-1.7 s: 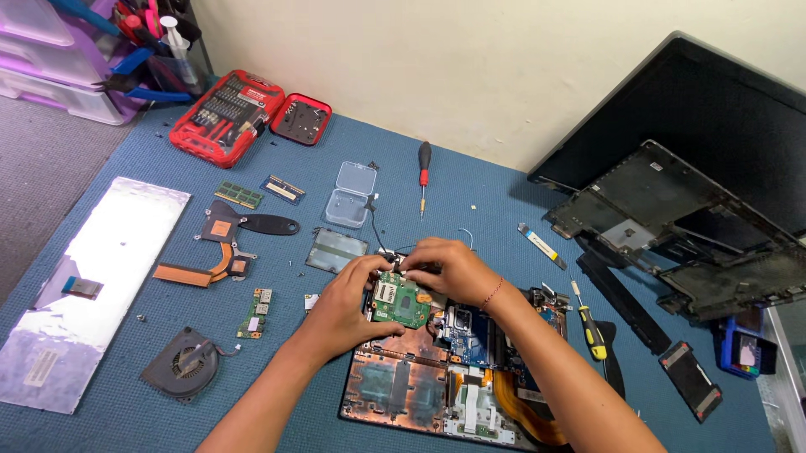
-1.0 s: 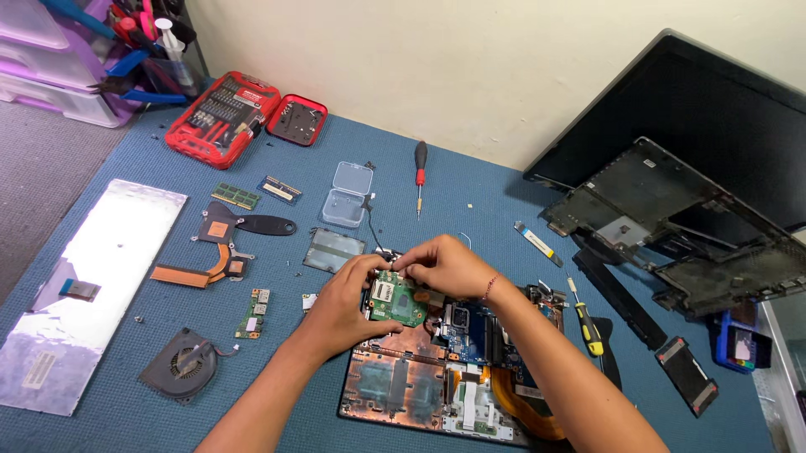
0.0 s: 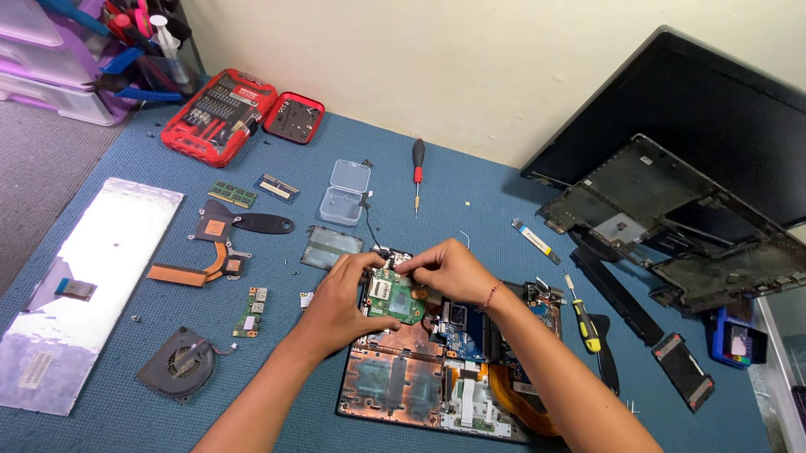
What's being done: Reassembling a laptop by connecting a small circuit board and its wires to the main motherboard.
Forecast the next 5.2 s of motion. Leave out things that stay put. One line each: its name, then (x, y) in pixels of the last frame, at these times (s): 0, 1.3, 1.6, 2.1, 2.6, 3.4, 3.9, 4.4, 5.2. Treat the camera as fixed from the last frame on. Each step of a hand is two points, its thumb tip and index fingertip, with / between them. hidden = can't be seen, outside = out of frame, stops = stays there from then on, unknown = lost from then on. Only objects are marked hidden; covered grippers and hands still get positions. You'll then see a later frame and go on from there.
right hand: (418, 276)/(397, 271) (411, 273)/(398, 274) (409, 273)/(397, 277) (408, 256)/(397, 255) (401, 263)/(393, 266) (396, 272)/(389, 267) (403, 272)/(397, 265) (401, 273)/(397, 266) (401, 273)/(398, 273)

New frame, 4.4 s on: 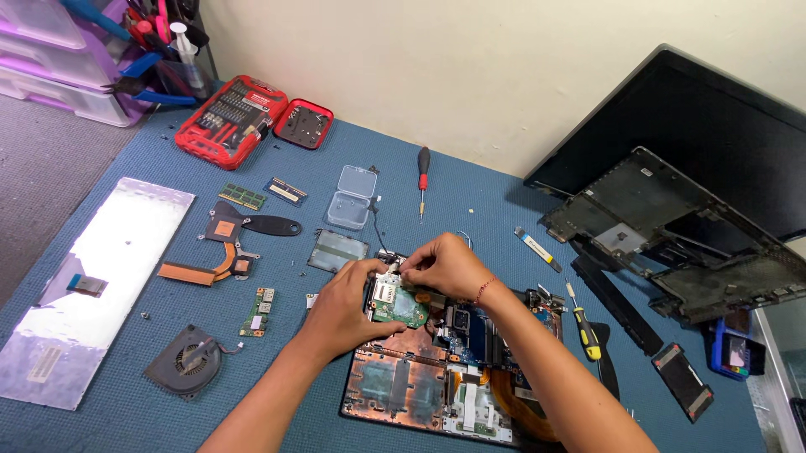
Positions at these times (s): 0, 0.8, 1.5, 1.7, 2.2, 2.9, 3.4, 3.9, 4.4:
right hand: (406, 276)/(402, 269) (405, 276)/(403, 277) (407, 277)/(402, 275) (407, 279)/(399, 276) (401, 283)/(399, 277) (486, 292)/(482, 278) (538, 365)/(558, 330) (540, 382)/(566, 342) (541, 391)/(556, 348)

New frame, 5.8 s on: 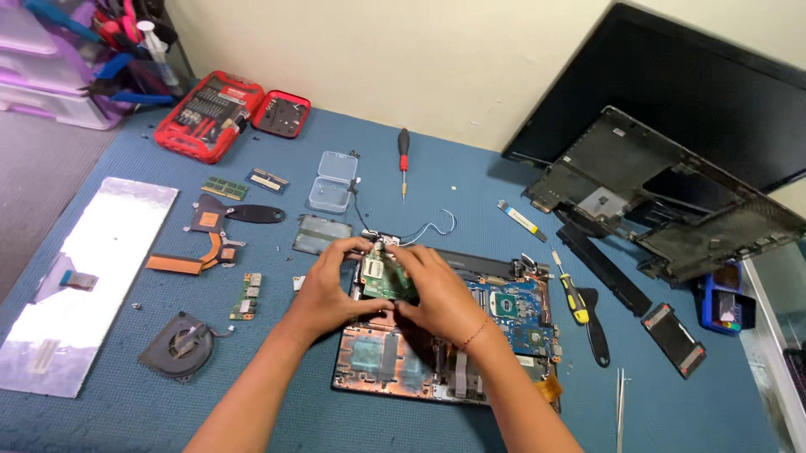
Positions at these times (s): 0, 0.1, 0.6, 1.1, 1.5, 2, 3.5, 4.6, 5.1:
left hand: (389, 305)/(365, 249) (389, 306)/(364, 247) (385, 311)/(370, 254) (382, 309)/(367, 252) (383, 309)/(366, 247) (384, 298)/(362, 245) (375, 296)/(362, 257) stops

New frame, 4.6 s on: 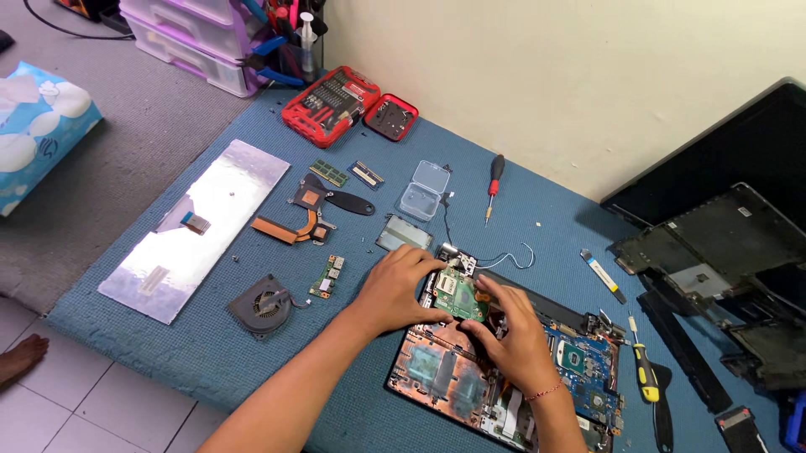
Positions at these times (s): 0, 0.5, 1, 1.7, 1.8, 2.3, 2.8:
small green circuit board: (458, 294) (457, 293) (459, 292) (460, 293) (461, 293) (466, 297) (483, 314)
left hand: (449, 319)/(445, 266) (449, 318)/(446, 265) (448, 317)/(447, 258) (449, 318)/(446, 257) (449, 318)/(445, 258) (456, 323)/(456, 260) (479, 331)/(499, 297)
right hand: (464, 325)/(479, 277) (463, 325)/(480, 276) (464, 320)/(478, 274) (464, 321)/(478, 277) (464, 321)/(478, 277) (496, 344)/(519, 282) (628, 402)/(649, 386)

